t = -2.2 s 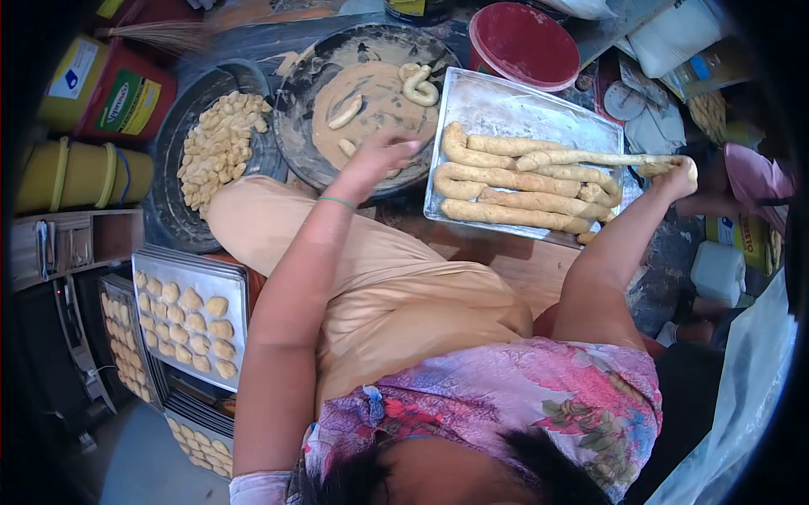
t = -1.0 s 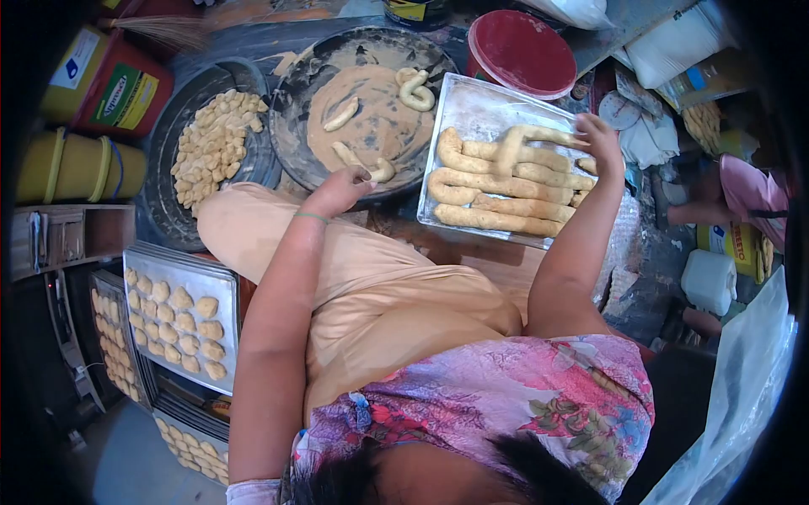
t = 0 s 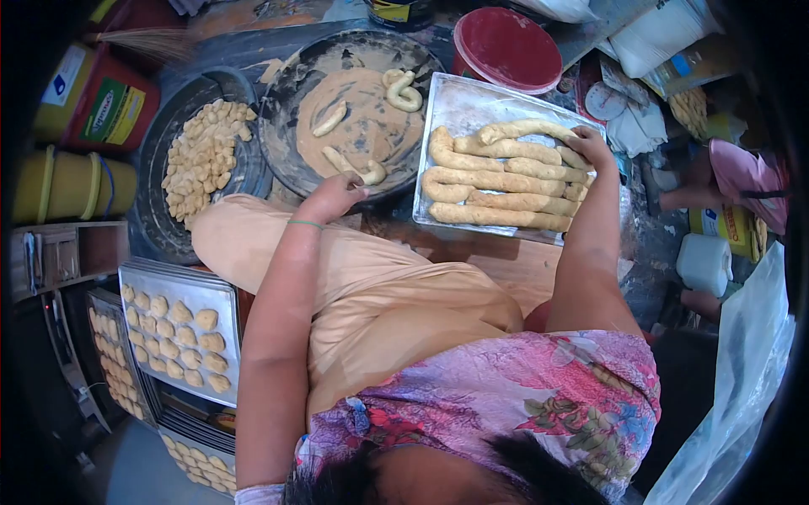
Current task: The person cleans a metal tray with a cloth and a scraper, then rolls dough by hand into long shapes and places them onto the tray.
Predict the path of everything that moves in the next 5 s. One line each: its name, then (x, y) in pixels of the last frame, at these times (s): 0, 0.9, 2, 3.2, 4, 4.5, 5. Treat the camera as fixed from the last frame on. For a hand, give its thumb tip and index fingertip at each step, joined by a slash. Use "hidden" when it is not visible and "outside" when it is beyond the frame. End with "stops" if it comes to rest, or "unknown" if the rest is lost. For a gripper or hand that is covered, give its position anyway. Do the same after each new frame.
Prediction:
long dough rope: (538, 128) (545, 137) (560, 145) stops
short dough roll: (331, 121) (331, 121) (331, 121) (315, 121) (312, 174) (290, 161) (254, 140)
left hand: (367, 192)/(359, 186) (365, 192)/(358, 187) (277, 156)/(265, 147) (289, 137)/(281, 127) (282, 133)/(279, 126) (267, 148)/(265, 147) (247, 128)/(259, 122)
right hand: (571, 139)/(572, 133) (567, 141)/(563, 127) (366, 127)/(366, 121) (312, 130)/(316, 117) (302, 158)/(303, 151) (310, 162)/(306, 161) (264, 152)/(262, 138)

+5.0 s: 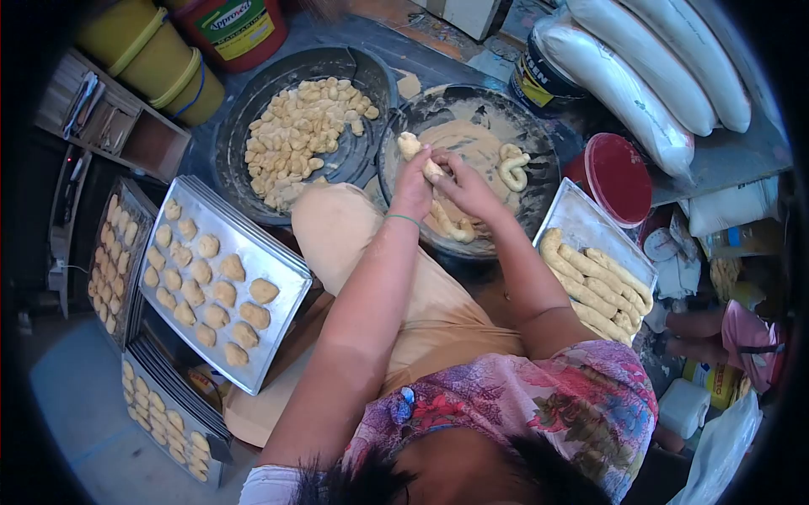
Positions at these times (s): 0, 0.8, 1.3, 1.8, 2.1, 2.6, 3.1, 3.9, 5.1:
short dough roll: (421, 157) (476, 180) (559, 220) (560, 221) (563, 229) (571, 238) stops
medium dough rope: (447, 225) (447, 225) (447, 225) (447, 225) (447, 225) (447, 225) (433, 217) (440, 202) (442, 203)
left hand: (426, 144)/(435, 144) (448, 150)/(465, 150) (474, 172)/(474, 175) (482, 190)/(472, 189) (478, 191)/(469, 191) (435, 160)/(424, 158) (414, 151)/(411, 153) (436, 136)/(435, 142) (400, 153)/(391, 151)
right hand: (434, 177)/(432, 162) (484, 184)/(472, 178) (575, 224)/(574, 207) (559, 227)/(552, 210) (564, 223)/(558, 209) (501, 184)/(498, 170) (442, 221)/(447, 220) (440, 200)/(445, 188) (436, 195)/(446, 193)

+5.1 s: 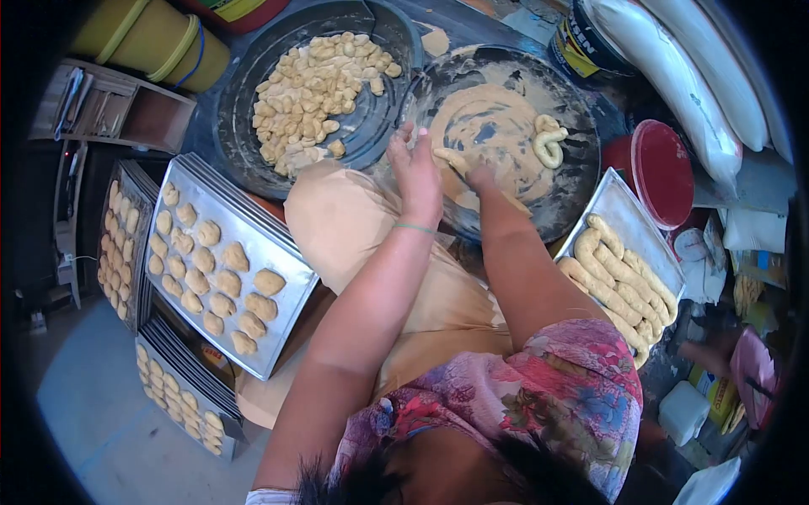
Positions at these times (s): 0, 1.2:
medium dough rope: (469, 170) (481, 105)
left hand: (422, 131)/(412, 125) (496, 31)/(483, 43)
right hand: (463, 166)/(474, 163) (473, 185)/(477, 155)

